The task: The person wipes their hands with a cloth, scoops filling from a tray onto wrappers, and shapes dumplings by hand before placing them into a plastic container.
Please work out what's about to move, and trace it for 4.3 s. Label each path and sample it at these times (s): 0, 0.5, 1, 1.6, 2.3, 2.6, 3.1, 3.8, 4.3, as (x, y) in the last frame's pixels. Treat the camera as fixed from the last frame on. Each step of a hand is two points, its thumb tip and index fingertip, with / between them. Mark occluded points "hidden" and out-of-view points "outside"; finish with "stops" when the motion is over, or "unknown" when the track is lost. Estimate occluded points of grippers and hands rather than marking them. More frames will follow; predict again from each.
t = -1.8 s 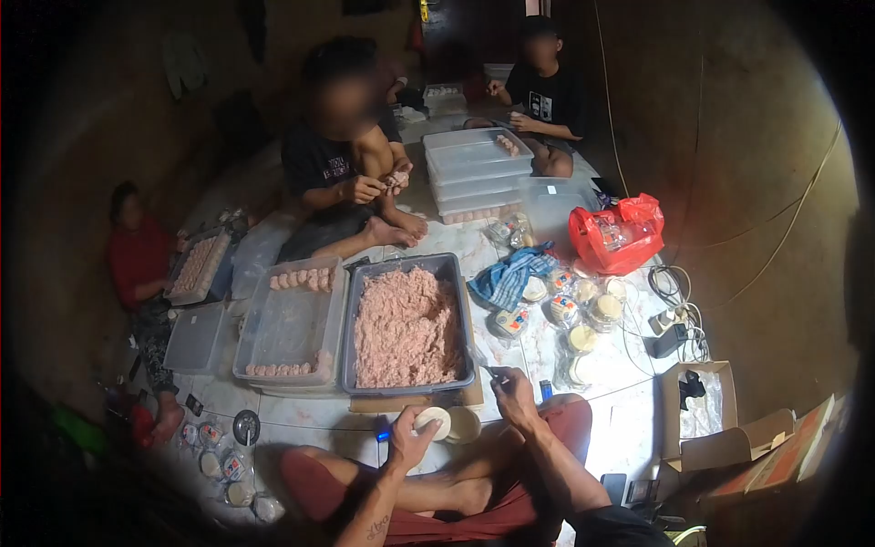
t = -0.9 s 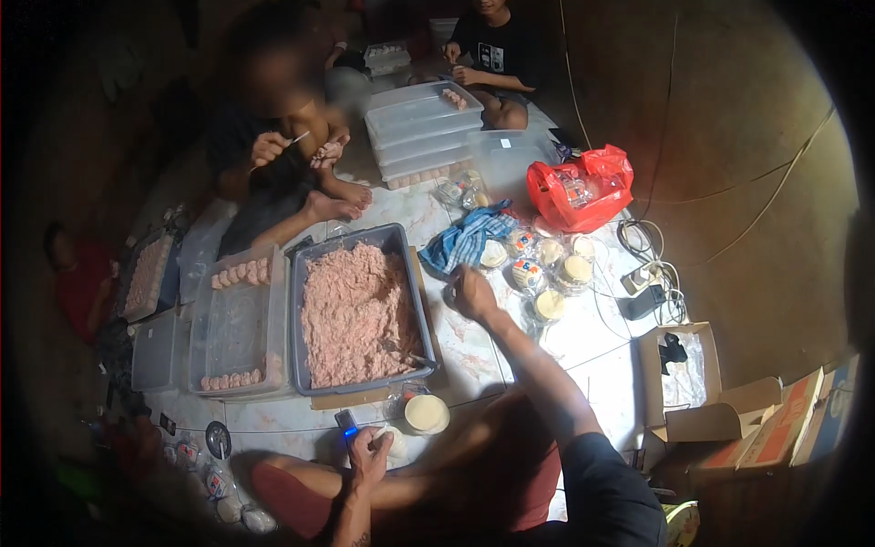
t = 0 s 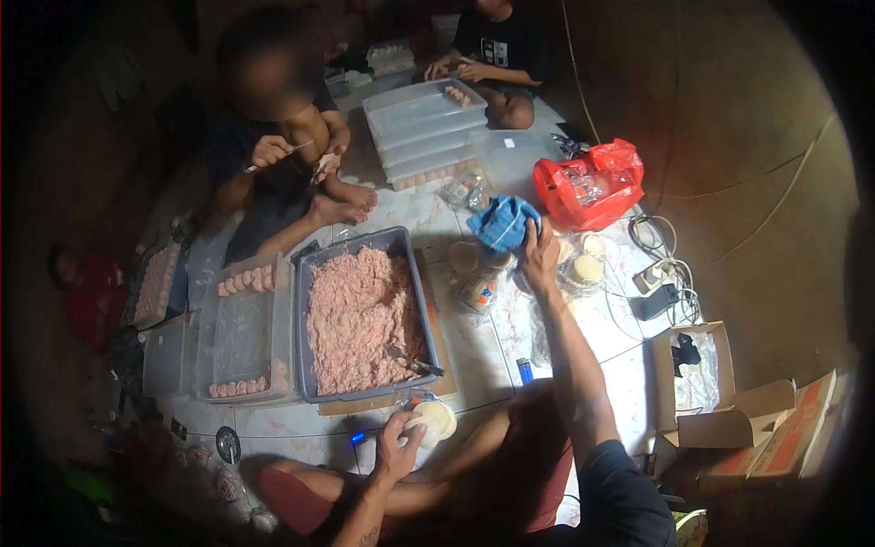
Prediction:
blue checked cloth: (503, 224) (488, 299) (486, 323) (477, 319) (482, 349) (492, 325) (491, 312) (512, 320) (503, 280)
left hand: (422, 425)/(418, 418) (442, 428)/(432, 408) (464, 294)/(472, 286) (478, 348)/(477, 298) (503, 309)/(540, 287) (523, 298)/(499, 293) (514, 343)/(500, 313) (533, 346)/(507, 307) (416, 415)/(413, 391)
right hand: (528, 220)/(531, 221) (494, 298)/(507, 297) (477, 312)/(487, 284) (491, 312)/(478, 311) (480, 310)/(490, 301) (497, 300)/(495, 296) (500, 299)/(487, 295) (523, 297)/(508, 303) (503, 298)/(508, 302)

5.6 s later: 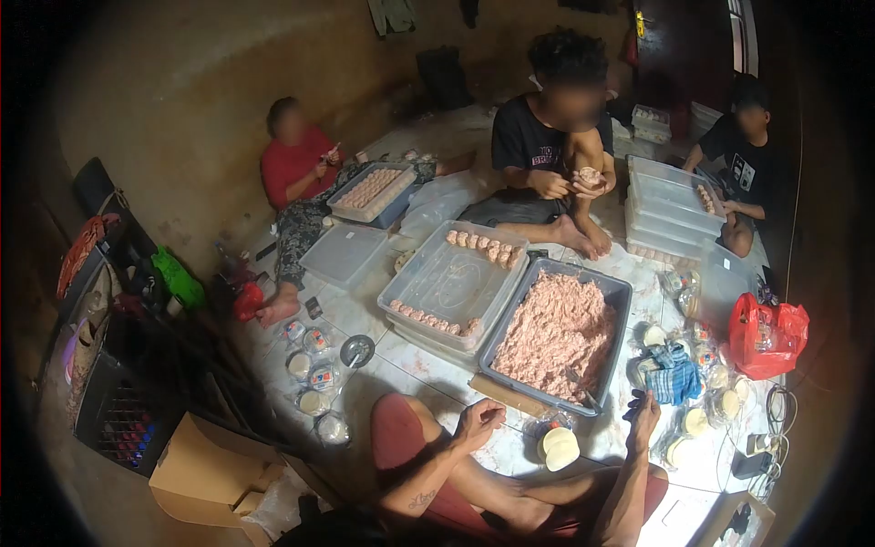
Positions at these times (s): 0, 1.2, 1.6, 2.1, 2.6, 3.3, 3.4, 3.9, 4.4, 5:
blue lighter: (641, 454) (641, 454) (653, 467) (667, 482) (680, 497) (671, 503) stops
left hand: (502, 414)/(503, 410) (502, 410)/(503, 412) (501, 416)/(504, 411) (513, 426)/(508, 427) (518, 428)/(516, 421) (557, 472)/(580, 445) (554, 452)/(556, 430) (521, 435)/(513, 414) (553, 466)/(574, 449) (532, 414)/(534, 417)
right hand: (652, 390)/(634, 394) (695, 406)/(691, 409) (641, 452)/(648, 451) (655, 429)/(660, 429) (676, 494)/(681, 501) (616, 409)/(622, 414) (614, 419)/(617, 427) (610, 416)/(612, 423) (615, 404)/(612, 415) (590, 385)/(603, 380)

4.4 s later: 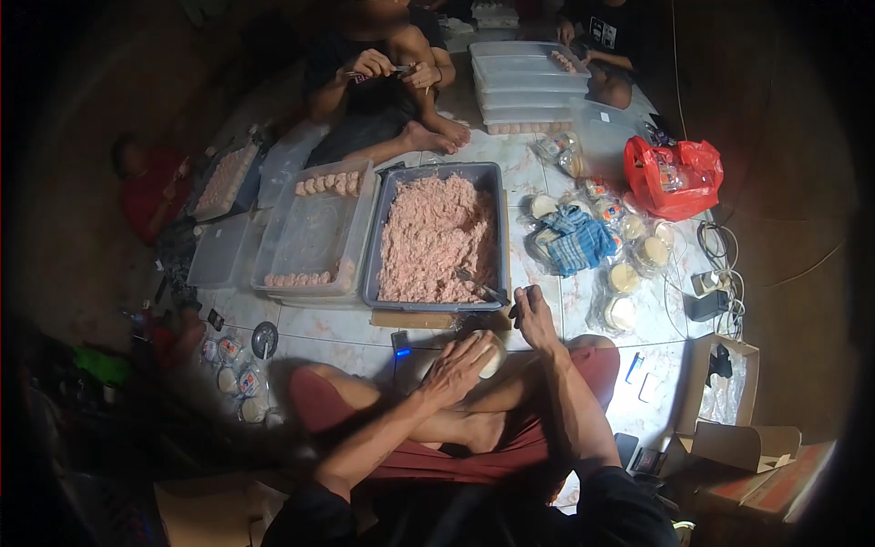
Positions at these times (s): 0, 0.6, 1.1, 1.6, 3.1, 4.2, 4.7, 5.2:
metal fork: (481, 286) (485, 276) (482, 225) (477, 227) (424, 249) (440, 332) (429, 323) (436, 293)
dumpling wrapper with filling: hidden (431, 343) (453, 329) (452, 326) (454, 330) (405, 328) (390, 333) (407, 336)
left hand: (481, 375)/(493, 350) (422, 334)/(428, 336) (452, 344)/(451, 343) (453, 338)/(453, 337) (461, 351)/(464, 345) (352, 307)/(412, 286) (356, 307)/(404, 294) (397, 320)/(417, 299)
right hand: (517, 289)/(522, 300) (482, 278)/(496, 269) (487, 216)/(493, 212) (487, 229)/(486, 218) (427, 252)/(433, 250) (454, 349)/(444, 335) (450, 336)/(441, 329) (459, 311)/(454, 301)

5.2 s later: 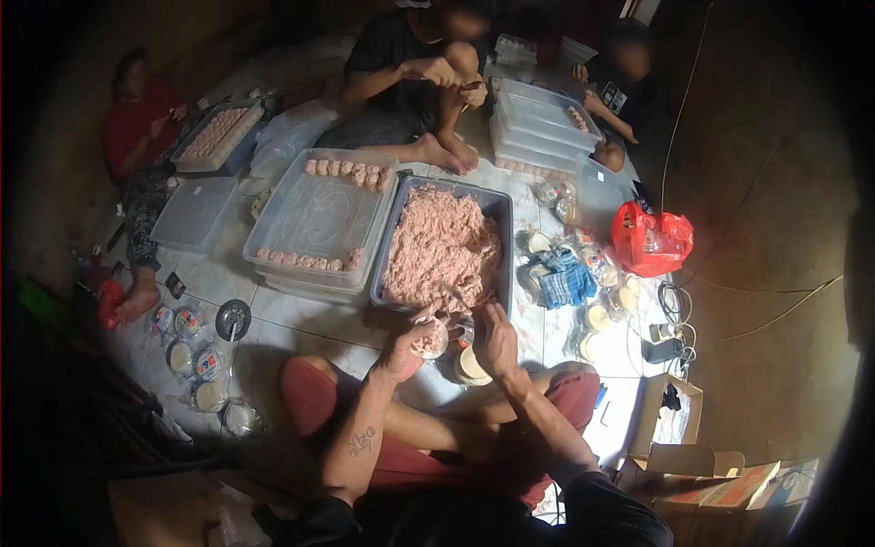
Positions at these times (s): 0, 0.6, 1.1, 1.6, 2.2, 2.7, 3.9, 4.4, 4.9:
metal fork: (462, 302) (483, 286) (448, 287) (476, 302) (460, 366) (456, 333) (485, 331) (482, 332) (492, 331)
dumpling wrapper with filling: (428, 339) (421, 335) (422, 333) (427, 342) (424, 344) (430, 350) (433, 357) stops
left hand: (426, 322)/(439, 305) (379, 298)/(432, 293) (378, 296)/(433, 294) (388, 307)/(439, 317) (380, 315)/(432, 310) (397, 318)/(430, 300) (415, 327)/(421, 299) (432, 336)/(424, 297) (428, 335)/(422, 299)
right hand: (482, 322)/(479, 312) (498, 301)/(495, 293) (471, 299)/(469, 294) (490, 321)/(486, 306) (487, 378)/(474, 364) (480, 356)/(477, 346) (507, 351)/(505, 341) (505, 354)/(501, 348) (513, 352)/(514, 348)

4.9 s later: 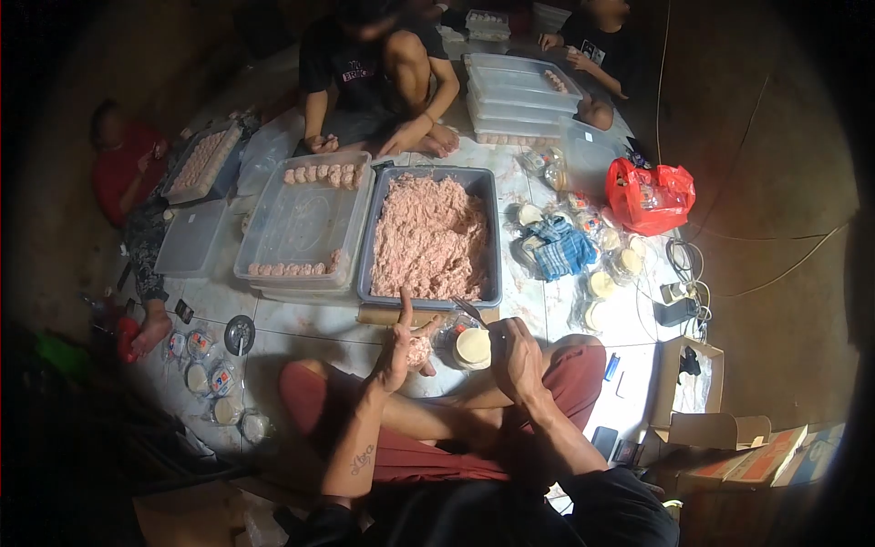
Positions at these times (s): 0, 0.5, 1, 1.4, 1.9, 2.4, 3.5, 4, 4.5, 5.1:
metal fork: (473, 315) (478, 301) (487, 303) (495, 339) (463, 352) (446, 361) (437, 374) (446, 360) (451, 358) (457, 355)
dumpling wrapper with filling: (417, 350) (416, 346) (416, 342) (422, 353) (425, 352) (417, 345) (420, 354) (424, 358) (449, 377) (426, 351)
left hand: (397, 329)/(398, 291) (390, 322)/(400, 286) (402, 329)/(396, 279) (387, 327)/(434, 326) (381, 316)/(446, 319) (373, 323)/(424, 314) (370, 326)/(423, 321) (390, 325)/(439, 332) (455, 375)/(460, 351) (462, 361)/(436, 346)
right hand: (498, 335)/(498, 330) (503, 326)/(500, 319) (510, 308)/(507, 299) (515, 353)/(507, 345) (483, 359)/(465, 346) (469, 381)/(458, 372) (469, 385)/(458, 376) (476, 371)/(466, 362) (455, 361)/(450, 355) (469, 368)/(462, 365)

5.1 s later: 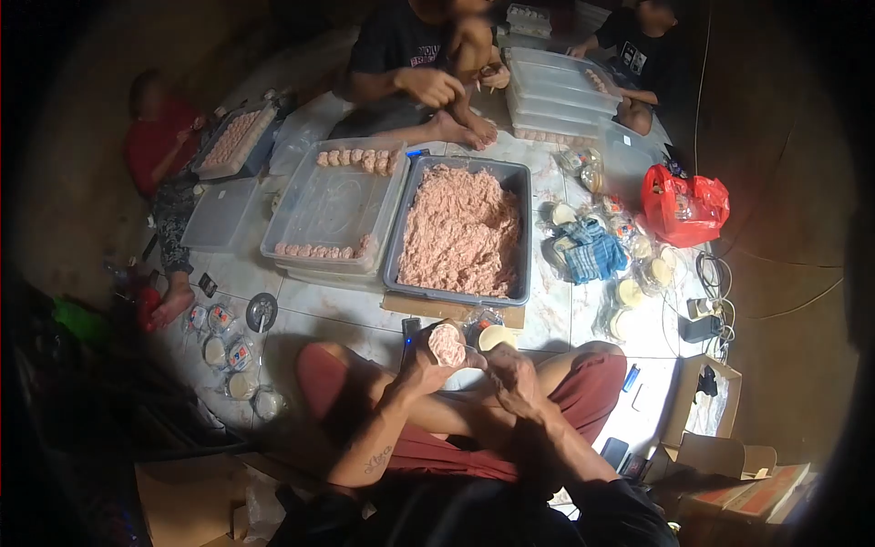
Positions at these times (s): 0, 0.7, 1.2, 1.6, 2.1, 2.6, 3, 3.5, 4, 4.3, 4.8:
metal fork: (479, 351) (484, 343) (471, 362) (492, 352) (467, 354) (466, 354) (499, 313) (489, 353) (527, 281) (509, 277) (481, 285)
dumpling wrapper with filling: (447, 345) (429, 331) (433, 338) (430, 336) (447, 337) (444, 343) (446, 356) (451, 342) (442, 342) (444, 344) (436, 335)
left hand: (482, 359)/(458, 341) (461, 349)/(441, 334) (471, 360)/(451, 333) (468, 353)/(445, 330) (482, 352)/(456, 333) (471, 345)/(449, 340) (474, 374)/(461, 357) (475, 348)/(456, 344) (463, 359)/(448, 347) (466, 359)/(451, 344) (466, 349)/(450, 337)
right hand: (489, 366)/(483, 362) (499, 364)/(497, 363) (476, 380)/(465, 382) (499, 370)/(491, 369) (481, 373)/(476, 367) (491, 369)/(483, 357) (503, 322)/(501, 324) (506, 372)/(503, 365) (528, 300)/(527, 296) (509, 271)/(508, 262) (505, 285)/(504, 283)

